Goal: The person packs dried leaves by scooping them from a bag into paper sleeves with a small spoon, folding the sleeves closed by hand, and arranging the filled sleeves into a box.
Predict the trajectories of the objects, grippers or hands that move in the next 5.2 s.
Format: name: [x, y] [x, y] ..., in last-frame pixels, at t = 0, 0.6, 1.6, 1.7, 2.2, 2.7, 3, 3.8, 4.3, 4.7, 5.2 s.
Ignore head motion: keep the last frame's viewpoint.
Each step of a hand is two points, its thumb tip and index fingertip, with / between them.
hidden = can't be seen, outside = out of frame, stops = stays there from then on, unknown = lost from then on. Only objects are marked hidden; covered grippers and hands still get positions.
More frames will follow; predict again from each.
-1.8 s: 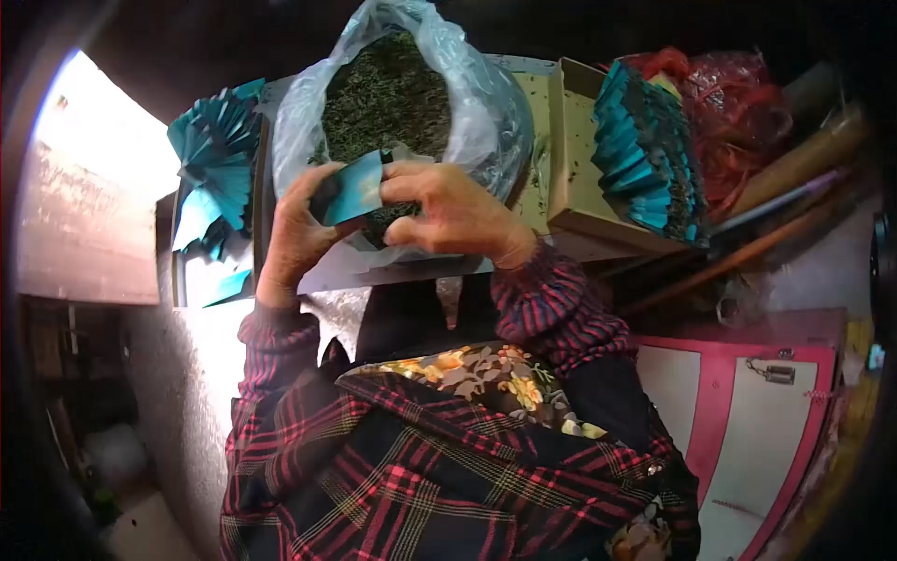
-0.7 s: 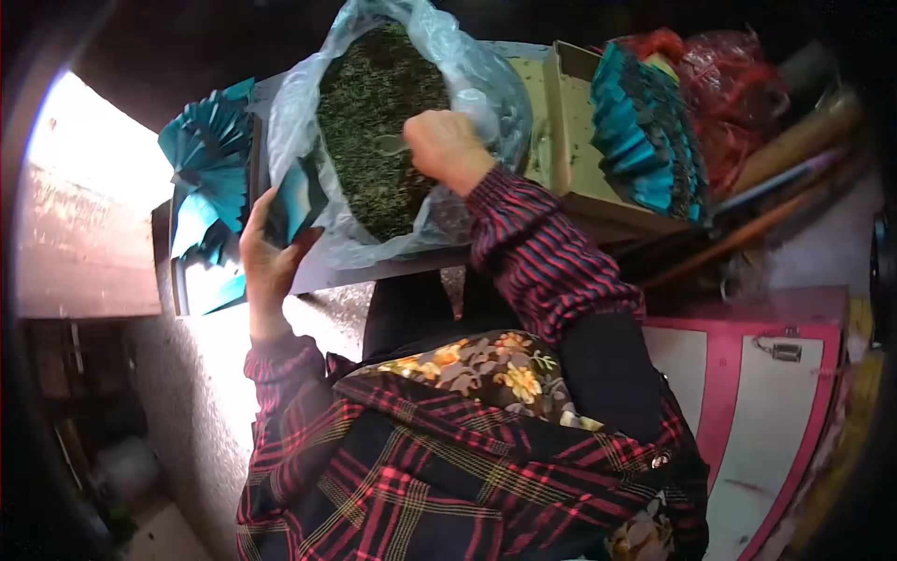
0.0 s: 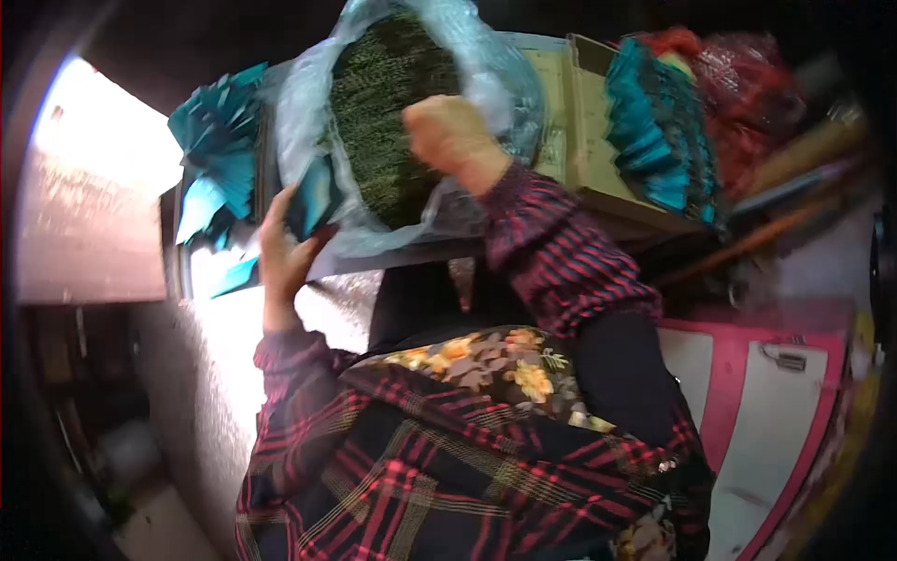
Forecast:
teal paper sleeve: [313, 196] [310, 192] [343, 152] [346, 151] [373, 139] [405, 120] [402, 115] [369, 119] stops
small clear plastic spoon: [406, 137] [408, 143] [427, 114] [428, 114] [437, 117] [437, 105] [427, 96] [401, 73] [425, 130] [411, 145] [414, 115]
left hand: [333, 227]/[299, 185] [334, 221]/[299, 179] [349, 183]/[317, 144] [351, 182]/[320, 142] [371, 168]/[346, 126] [409, 150]/[385, 108] [410, 145]/[382, 100] [391, 148]/[355, 113] [387, 148]/[350, 110] stops
right hand: [419, 131]/[420, 134] [410, 124]/[407, 133] [457, 94]/[444, 99] [457, 96]/[444, 100] [459, 103]/[447, 107] [447, 86]/[439, 88] [421, 93]/[405, 91] [461, 63]/[452, 61] [449, 101]/[449, 104] [419, 130]/[413, 133] [447, 91]/[436, 97]

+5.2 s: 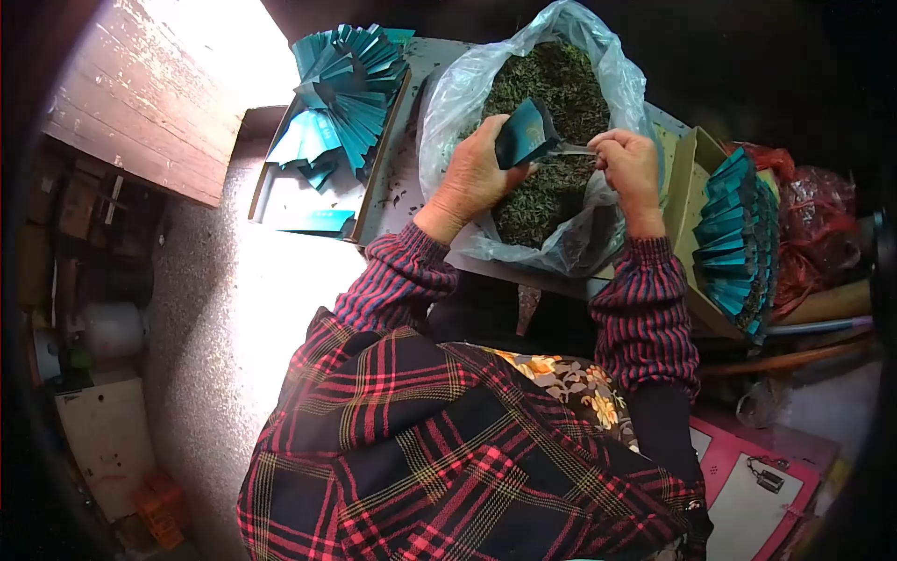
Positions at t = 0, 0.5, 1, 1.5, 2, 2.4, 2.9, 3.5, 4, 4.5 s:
teal paper sleeve: [526, 133] [531, 135] [534, 136] [536, 135] [543, 138] [549, 142] [530, 128] [515, 124] [516, 123] [531, 130]
small clear plastic spoon: [563, 150] [593, 123] [596, 125] [592, 130] [591, 138] [592, 124] [593, 106] [535, 166] [568, 151] [598, 119]
left hand: [534, 169]/[511, 123] [537, 170]/[518, 119] [538, 170]/[523, 127] [538, 169]/[523, 123] [535, 167]/[525, 123] [538, 172]/[530, 126] [530, 162]/[509, 117] [527, 156]/[497, 112] [526, 157]/[500, 115] [532, 161]/[513, 117]
right hand: [600, 143]/[589, 143] [642, 119]/[628, 117] [645, 123]/[637, 121] [636, 133]/[629, 130] [633, 139]/[624, 139] [589, 135]/[585, 133] [641, 119]/[634, 111] [547, 159]/[540, 159] [601, 144]/[590, 148] [644, 121]/[630, 118]

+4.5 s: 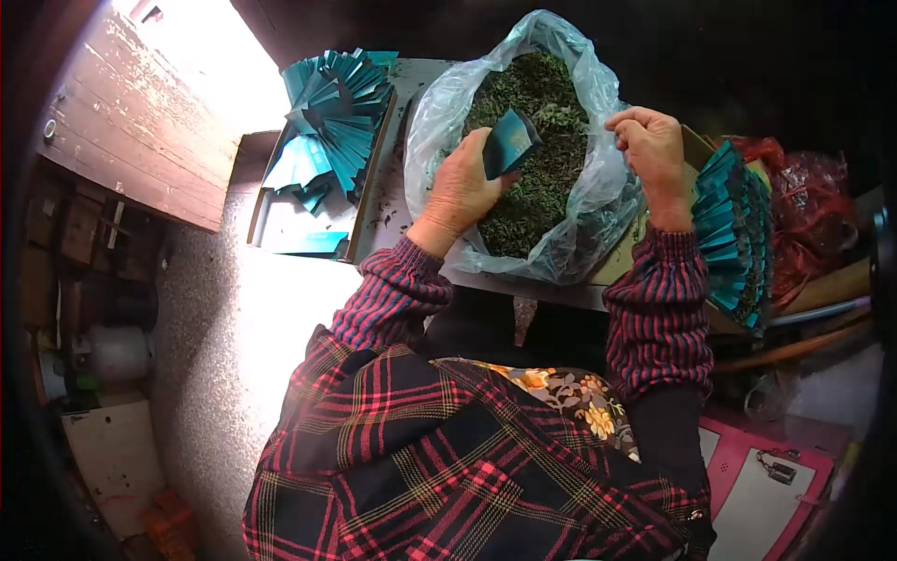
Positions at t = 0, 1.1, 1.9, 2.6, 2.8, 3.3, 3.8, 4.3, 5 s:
small clear plastic spoon: [575, 126] [552, 108] [521, 182] [570, 133] [574, 122] [557, 137] [532, 126] [528, 113] [522, 179]
right hand: [620, 124]/[606, 123] [606, 120]/[595, 113] [531, 170]/[526, 175] [601, 124]/[588, 124] [615, 114]/[602, 114] [583, 116]/[574, 119] [553, 119]/[547, 114] [567, 121]/[561, 114] [534, 165]/[529, 163]

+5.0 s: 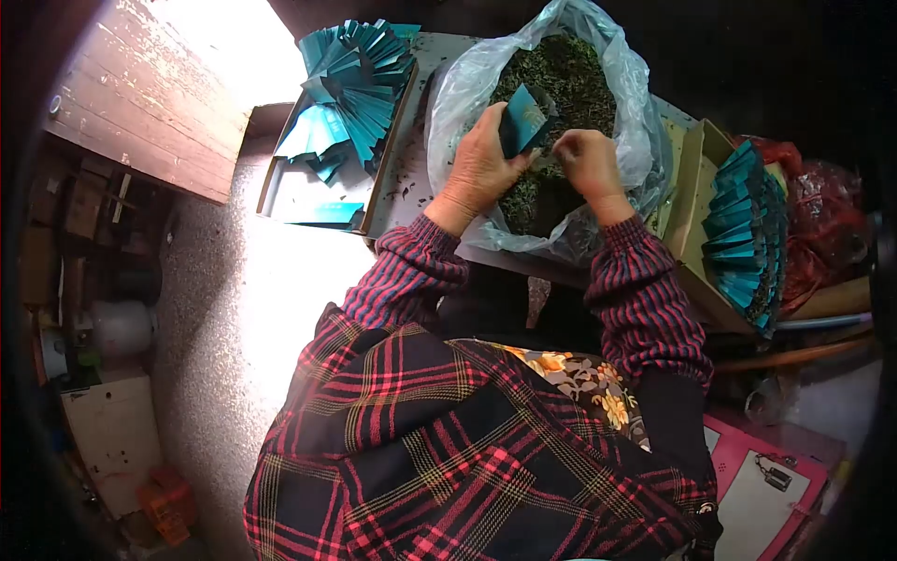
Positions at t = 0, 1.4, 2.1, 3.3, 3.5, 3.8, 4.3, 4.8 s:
teal paper sleeve: [523, 121] [525, 123] [525, 123] [569, 97] [566, 104] [557, 123] [561, 132] [561, 147]
small clear plastic spoon: [547, 158] [564, 96] [559, 163] [569, 170] stops
left hand: [531, 150]/[507, 104] [534, 157]/[507, 106] [535, 155]/[509, 105] [555, 135]/[529, 97] [563, 148]/[531, 105] [553, 174]/[555, 136] [568, 190]/[568, 148] [565, 192]/[563, 144]
right hand: [560, 145]/[555, 143] [590, 104]/[590, 101] [589, 134]/[587, 124] [616, 96]/[614, 90] [610, 105]/[608, 98] [609, 128]/[605, 125] [612, 136]/[605, 115] [599, 153]/[596, 148]

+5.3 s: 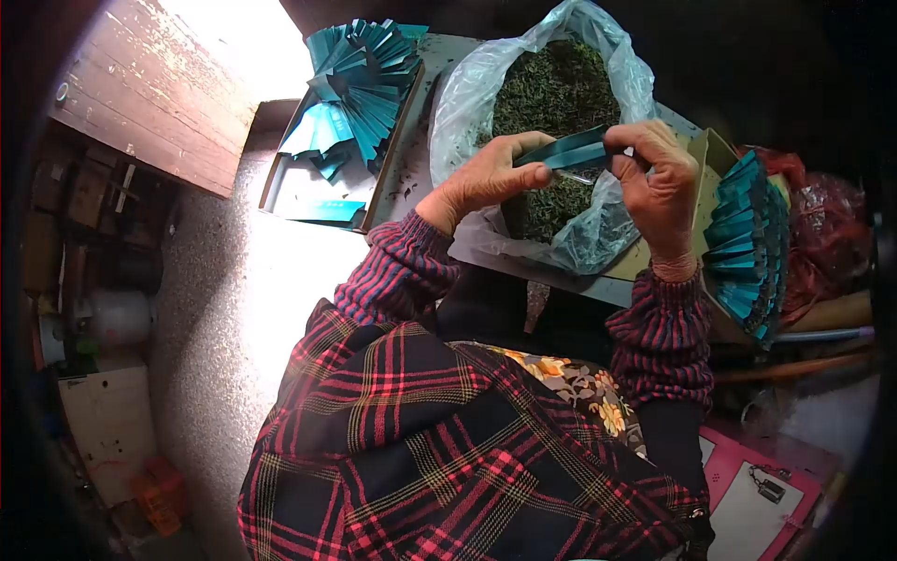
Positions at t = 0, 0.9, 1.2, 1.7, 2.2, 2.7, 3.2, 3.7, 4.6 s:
teal paper sleeve: [568, 150] [561, 131] [566, 133] [590, 126] [587, 145] [583, 145] [752, 248] [734, 286] [732, 284]
left hand: [551, 178]/[559, 160] [516, 120]/[562, 147] [498, 102]/[568, 129] [569, 161]/[575, 142] [562, 165]/[569, 167] [551, 168]/[559, 154] [588, 205]/[602, 184] [643, 238]/[657, 220] [729, 275]/[744, 268]
right hand: [613, 158]/[608, 140] [597, 136]/[593, 115] [614, 124]/[611, 117] [631, 119]/[629, 116] [635, 117]/[628, 117] [631, 131]/[632, 119] [774, 276]/[775, 268] [756, 291]/[755, 292] [751, 294]/[751, 294]

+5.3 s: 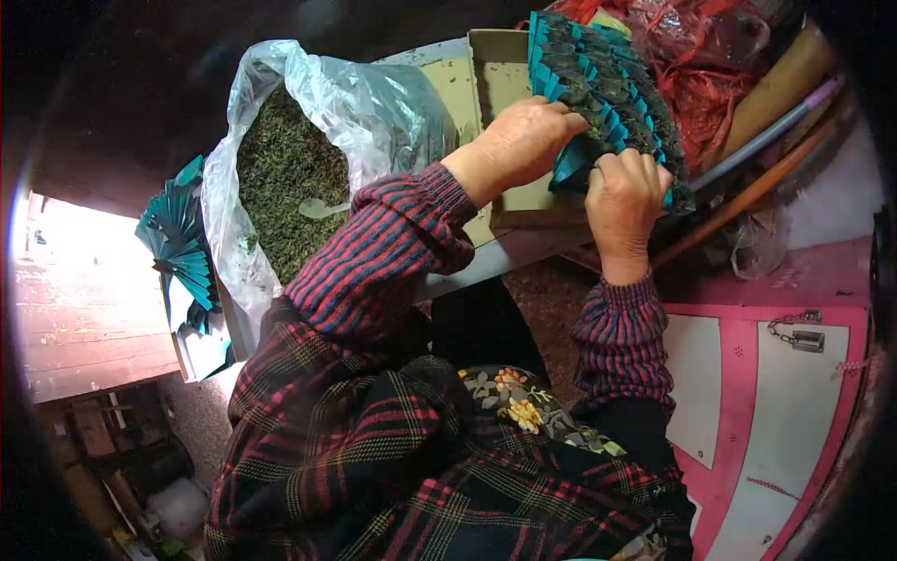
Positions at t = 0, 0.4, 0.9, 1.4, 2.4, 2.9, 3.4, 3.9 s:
teal paper sleeve: [573, 165] [576, 161] [582, 157] [575, 155] [573, 151] [573, 141] [570, 141] [570, 149]
left hand: [555, 135]/[578, 129] [567, 142]/[580, 133] [568, 157]/[591, 120] [528, 82]/[513, 55] [534, 65]/[521, 50] [540, 13]/[562, 29] [541, 16]/[564, 31] [526, 18]/[552, 28]
right hand: [604, 165]/[606, 176] [604, 154]/[603, 154] [610, 148]/[608, 142] [606, 151]/[610, 156] [600, 149]/[603, 146] [601, 143]/[605, 150] [597, 144]/[600, 149] [605, 148]/[605, 139]

